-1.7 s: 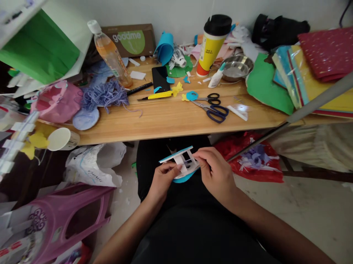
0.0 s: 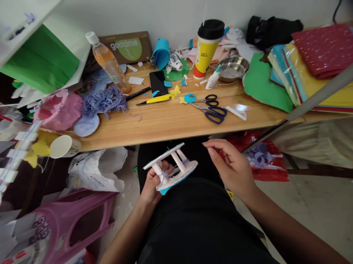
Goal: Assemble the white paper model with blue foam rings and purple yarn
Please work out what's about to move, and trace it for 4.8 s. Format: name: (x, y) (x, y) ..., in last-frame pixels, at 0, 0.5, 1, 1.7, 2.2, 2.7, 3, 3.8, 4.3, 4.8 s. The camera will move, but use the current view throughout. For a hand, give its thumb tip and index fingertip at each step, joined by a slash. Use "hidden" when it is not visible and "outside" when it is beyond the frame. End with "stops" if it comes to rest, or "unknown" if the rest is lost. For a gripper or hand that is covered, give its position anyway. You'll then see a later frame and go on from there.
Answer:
white paper model with blue foam rings and purple yarn: (170, 169) (156, 190) (160, 170) (167, 169) (170, 165) (172, 165) stops
left hand: (157, 178)/(164, 174) (158, 168)/(164, 173) (158, 168)/(162, 173) (153, 166)/(153, 161) (151, 160)/(146, 162) (153, 158)/(149, 160) (152, 157)/(148, 160) (154, 153)/(155, 157) (155, 152)/(153, 157) (158, 151)/(161, 159)
right hand: (210, 150)/(204, 145) (190, 183)/(181, 173) (183, 183)/(175, 177) (190, 177)/(180, 176) (193, 175)/(182, 172) (192, 176)/(182, 165) (192, 177)/(183, 169) (183, 184)/(179, 175) (183, 183)/(179, 176) (181, 186)/(172, 174)

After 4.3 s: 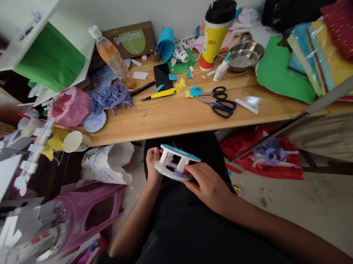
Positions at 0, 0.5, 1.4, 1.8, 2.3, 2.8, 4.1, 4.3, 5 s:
white paper model with blue foam rings and purple yarn: (176, 162) (176, 162) (179, 159) (180, 151) (179, 164) (179, 162) (177, 165) (177, 165) (180, 166)
left hand: (160, 147)/(158, 151) (163, 146)/(166, 154) (165, 150)/(163, 152) (162, 153)/(159, 155) (174, 162)/(169, 164) (177, 161)/(175, 162) (178, 167)/(180, 169) (180, 168)/(182, 167) (181, 170)/(185, 169)
right hand: (188, 178)/(184, 170) (186, 180)/(177, 169) (201, 167)/(193, 161) (204, 159)/(202, 143) (186, 167)/(181, 166) (189, 163)/(187, 164) (182, 170)/(178, 169) (185, 169)/(179, 163) (189, 170)/(183, 172)

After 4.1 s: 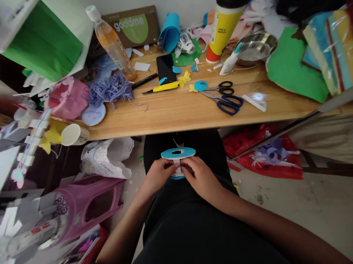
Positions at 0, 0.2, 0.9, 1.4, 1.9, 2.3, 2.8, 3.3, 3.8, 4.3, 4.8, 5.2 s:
left hand: (180, 164)/(181, 166) (181, 166)/(183, 164) (182, 167)/(186, 166) (183, 164)/(185, 165) (184, 164)/(184, 163) (183, 167)/(186, 167) (185, 167)/(188, 166) (184, 168)/(185, 167) (183, 168)/(185, 163) stops
right hand: (184, 168)/(179, 166) (186, 166)/(180, 160) (190, 167)/(184, 169) (187, 166)/(182, 166) (186, 164)/(182, 165) (188, 166)/(185, 169) (190, 168)/(185, 168) (190, 168)/(184, 166) (191, 167)/(185, 166) (190, 165)/(185, 162) (195, 165)/(191, 170) (195, 164)/(190, 165)

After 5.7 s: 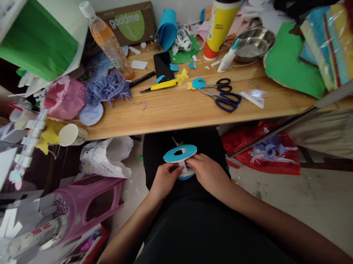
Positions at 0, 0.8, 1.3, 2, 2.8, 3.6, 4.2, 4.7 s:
left hand: (184, 167)/(186, 166) (182, 164)/(181, 164) (182, 163)/(177, 160) (185, 162)/(180, 161) (188, 165)/(182, 159) (186, 162)/(181, 158) (183, 161)/(180, 158) (185, 164)/(184, 159)
right hand: (192, 165)/(185, 166) (190, 162)/(188, 166) (188, 163)/(187, 166) (190, 163)/(187, 164) (192, 162)/(190, 164) (194, 159)/(192, 161) (189, 163)/(186, 166) (189, 164)/(186, 168)

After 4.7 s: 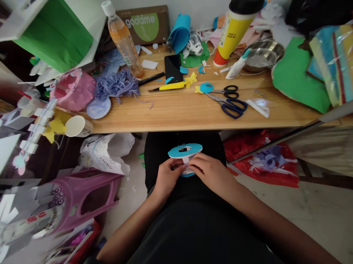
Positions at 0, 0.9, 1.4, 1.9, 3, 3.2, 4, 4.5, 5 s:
white paper model with blue foam rings and purple yarn: (185, 159) (187, 161) (188, 148) (188, 115) (189, 112) (189, 112) (192, 108) stops
left hand: (187, 165)/(186, 159) (187, 165)/(187, 165) (183, 165)/(186, 161) (185, 121)/(185, 120) (178, 112)/(185, 112) (179, 111)/(185, 113) (184, 105)/(188, 105) (188, 109)/(188, 111) (191, 108)/(193, 109)
right hand: (191, 165)/(188, 168) (195, 164)/(191, 164) (191, 165)/(184, 164) (198, 111)/(194, 112) (193, 105)/(191, 104) (194, 106)/(191, 105) (198, 105)/(194, 102) (199, 106)/(196, 109) (198, 109)/(195, 112)

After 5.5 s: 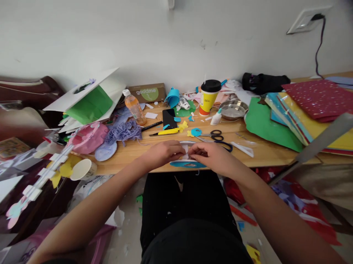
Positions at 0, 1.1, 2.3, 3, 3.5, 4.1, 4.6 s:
left hand: (184, 156)/(184, 157) (182, 156)/(183, 157) (184, 155)/(186, 156) (181, 155)/(187, 156) (180, 154)/(186, 155) (178, 155)/(183, 156) (176, 156)/(181, 155)

